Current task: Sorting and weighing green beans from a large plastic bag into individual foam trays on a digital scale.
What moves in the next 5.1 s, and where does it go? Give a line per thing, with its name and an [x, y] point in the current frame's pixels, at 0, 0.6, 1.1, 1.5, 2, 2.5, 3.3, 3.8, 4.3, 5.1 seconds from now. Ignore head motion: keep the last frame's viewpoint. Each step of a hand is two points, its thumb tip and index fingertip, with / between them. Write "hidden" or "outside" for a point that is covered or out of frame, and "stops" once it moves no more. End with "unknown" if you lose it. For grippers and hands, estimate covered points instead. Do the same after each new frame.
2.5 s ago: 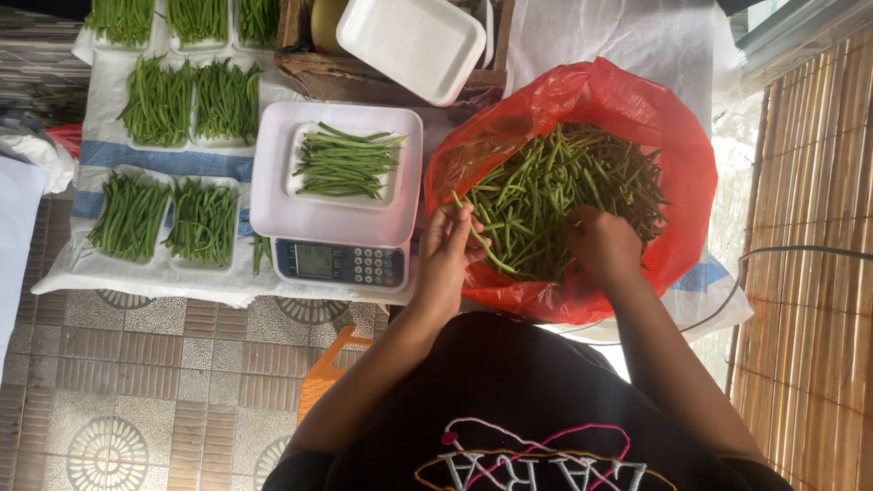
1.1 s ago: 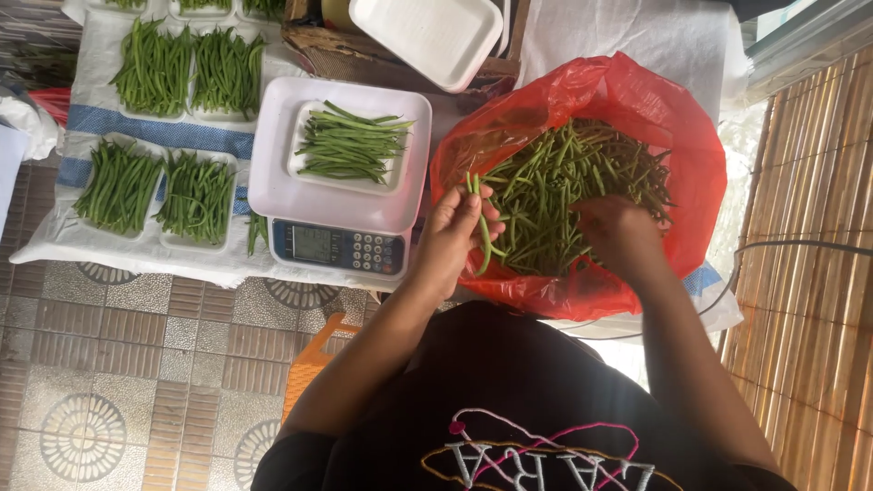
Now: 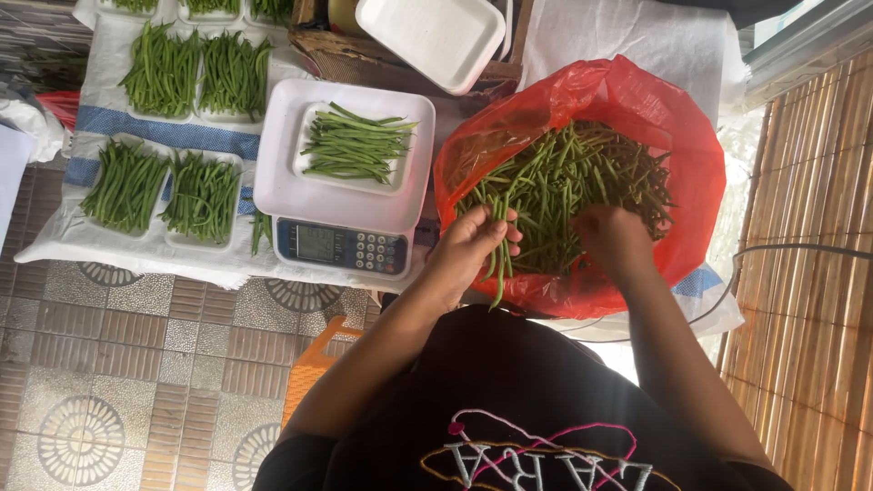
bunch of green beans: [501, 248] [511, 257] [490, 247] [501, 234] [498, 222] [477, 227] [508, 234] [492, 238] [497, 240] [482, 224]
single green bean: hidden hidden hidden hidden hidden [587, 151] [577, 187] [574, 187] [571, 187] hidden
left hand: [503, 224]/[513, 216] [515, 230]/[524, 223] [489, 220]/[499, 211] [495, 221]/[501, 203] [484, 210]/[491, 195] [462, 205]/[466, 194] [498, 207]/[504, 194] [480, 211]/[486, 196] [484, 215]/[490, 201] [469, 212]/[475, 198]
right hand: [579, 221]/[579, 225] [588, 239]/[583, 242] [578, 232]/[580, 230] [531, 251]/[531, 244] [527, 247]/[533, 241] [595, 186]/[603, 179] [587, 221]/[600, 217] [581, 154]/[599, 176] [591, 218]/[597, 218] [498, 242]/[506, 242]

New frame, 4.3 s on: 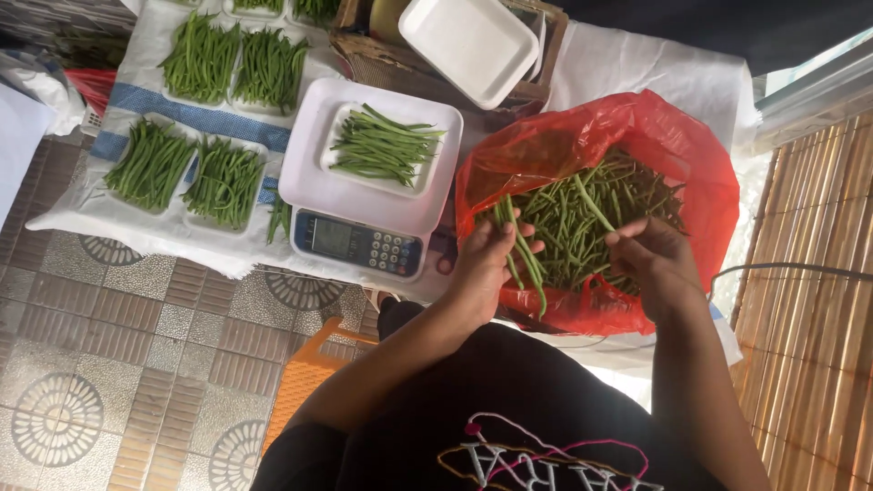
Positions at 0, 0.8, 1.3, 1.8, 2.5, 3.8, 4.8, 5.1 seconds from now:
bunch of green beans: [521, 250] [507, 233] [410, 221] [369, 142] [366, 148] hidden hidden hidden
left hand: [511, 224]/[517, 211] [497, 220]/[502, 207] [395, 203]/[405, 186] [344, 225]/[342, 207] [249, 259]/[253, 247] [484, 234]/[487, 222] [506, 234]/[512, 222] [506, 224]/[511, 225]
right hand: [611, 238]/[617, 238] [521, 251]/[529, 253] [404, 227]/[416, 219] [392, 130]/[404, 131] [384, 149]/[385, 122] [618, 250]/[615, 248] [587, 204]/[589, 194] [588, 235]/[599, 215]

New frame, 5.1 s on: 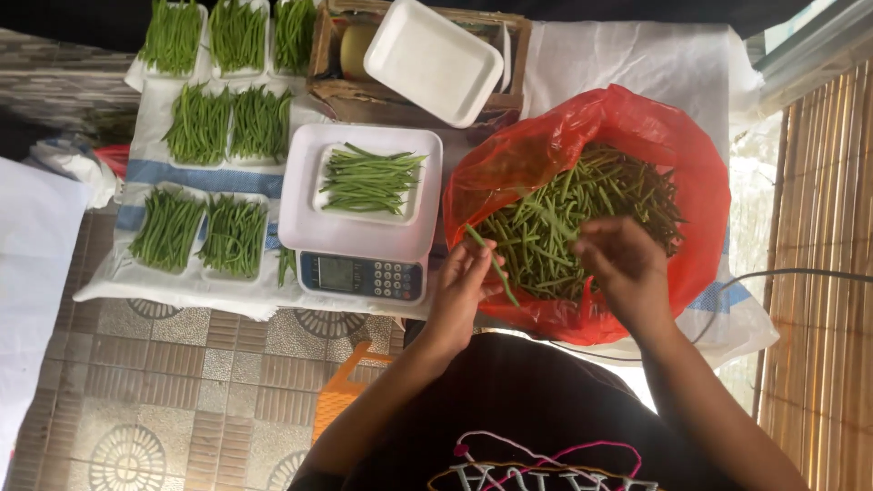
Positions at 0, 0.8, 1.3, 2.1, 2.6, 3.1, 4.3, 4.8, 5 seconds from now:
bunch of green beans: [492, 265] [483, 262] [482, 260] [473, 256] [481, 261] [443, 236] [339, 188] [341, 186] [349, 188]
left hand: [487, 249]/[494, 247] [474, 251]/[481, 249] [480, 248]/[491, 233] [471, 242]/[479, 227] [480, 250]/[486, 234] [453, 240]/[454, 218] [334, 202]/[319, 191] [328, 205]/[314, 206] [341, 216]/[319, 206]
right hand: [573, 247]/[580, 226] [553, 217]/[545, 214] [557, 201]/[553, 211] [551, 250]/[554, 241] [556, 253]/[560, 251] [469, 266]/[471, 261] [368, 194]/[374, 188] [378, 202]/[374, 198] [382, 208]/[380, 199]

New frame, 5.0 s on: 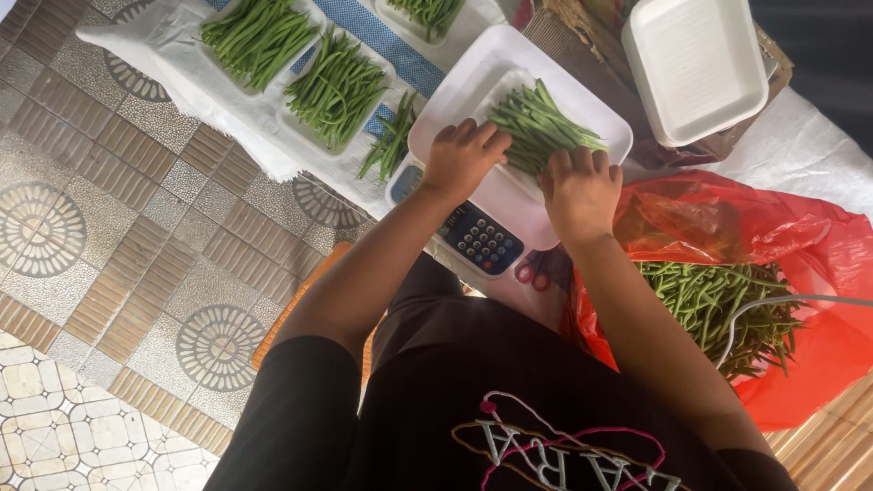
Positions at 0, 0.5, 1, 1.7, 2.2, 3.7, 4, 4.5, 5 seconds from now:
bunch of green beans: hidden hidden hidden hidden hidden hidden hidden [733, 366] [699, 293]
left hand: [502, 159]/[502, 141] [416, 159]/[421, 149] [651, 390]/[649, 365] [658, 371]/[664, 373] [674, 384]/[680, 385] [671, 371]/[676, 373] [693, 381]/[698, 380] [724, 370]/[735, 356] [698, 295]/[710, 289]
right hand: [549, 178]/[560, 172] [681, 248]/[701, 241] [725, 359]/[742, 353] [698, 323]/[694, 344] [654, 312]/[677, 318] [724, 348]/[728, 351] [716, 349]/[716, 349] [737, 369]/[749, 365] [756, 320]/[759, 307]

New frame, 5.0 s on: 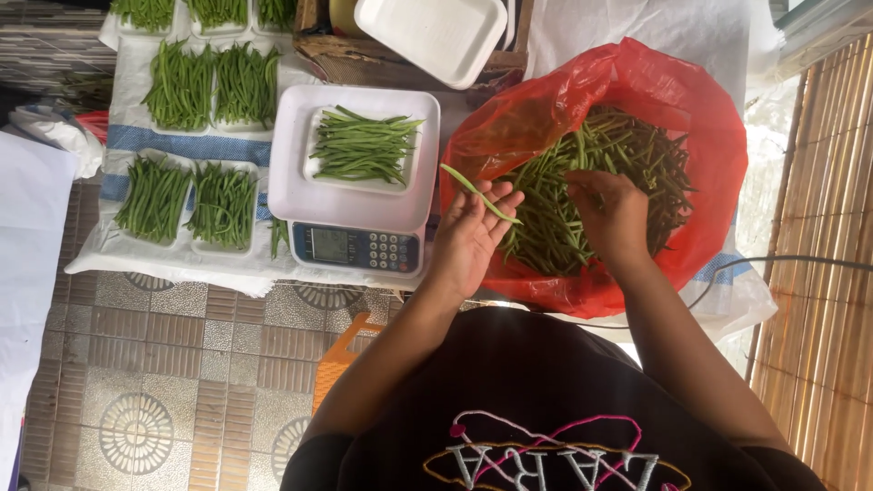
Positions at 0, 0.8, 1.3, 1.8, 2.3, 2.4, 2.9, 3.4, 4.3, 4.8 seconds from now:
bunch of green beans: [480, 195] [507, 220] [499, 217] [490, 224] [521, 255] [523, 268] [520, 239] [504, 231] [324, 183] [338, 151]
left hand: [477, 197]/[488, 186] [508, 202]/[522, 197] [498, 206]/[511, 198] [486, 206]/[499, 195] [528, 225]/[537, 220] [535, 233]/[541, 232] [522, 220]/[516, 192] [510, 220]/[511, 198] [311, 181]/[311, 160] [339, 148]/[311, 118]
right hand: [575, 184]/[571, 172] [565, 221]/[564, 213] [573, 209]/[569, 204] [580, 233]/[580, 224] [564, 217]/[570, 205] [556, 234]/[559, 233] [582, 221]/[580, 214] [518, 242]/[521, 226] [344, 190]/[342, 190] [348, 144]/[351, 132]

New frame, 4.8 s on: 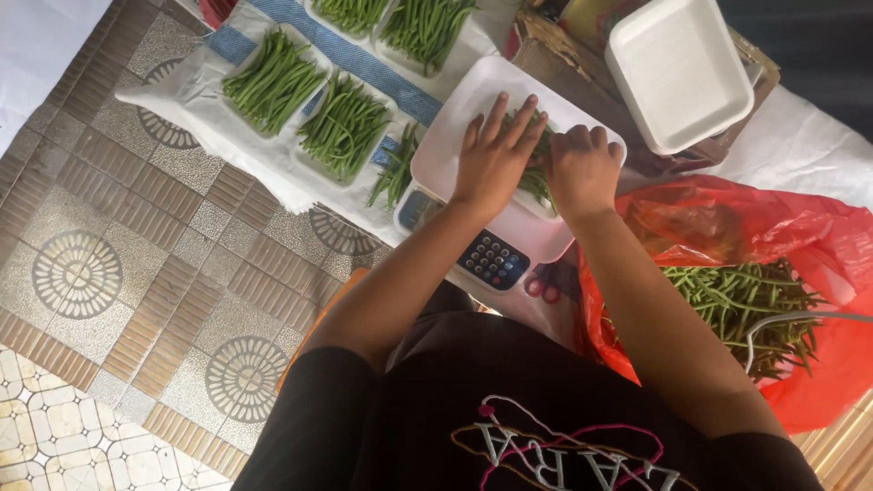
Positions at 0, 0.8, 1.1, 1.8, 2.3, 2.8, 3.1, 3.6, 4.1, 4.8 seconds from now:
bunch of green beans: [537, 157] [556, 166] hidden hidden hidden hidden hidden hidden hidden hidden
bunch of green beans: hidden hidden hidden [825, 369] [742, 313] [704, 320] [717, 336] [717, 348] [677, 326] [690, 352]
left hand: [541, 154]/[544, 116] [545, 203]/[566, 127] [606, 232]/[611, 181] [749, 359]/[755, 351] [740, 297]/[745, 300] [716, 301]/[704, 295] [731, 323]/[723, 314] [735, 341]/[726, 327] [690, 313]/[695, 310] [709, 330]/[710, 323]
right hand: [547, 154]/[560, 146] [814, 339]/[827, 324] [731, 351]/[731, 338] [826, 377]/[835, 371] [779, 356]/[789, 337] [728, 332]/[727, 326] [770, 368]/[762, 367] [748, 376]/[736, 373] [745, 333]/[742, 326] [793, 374]/[800, 363]

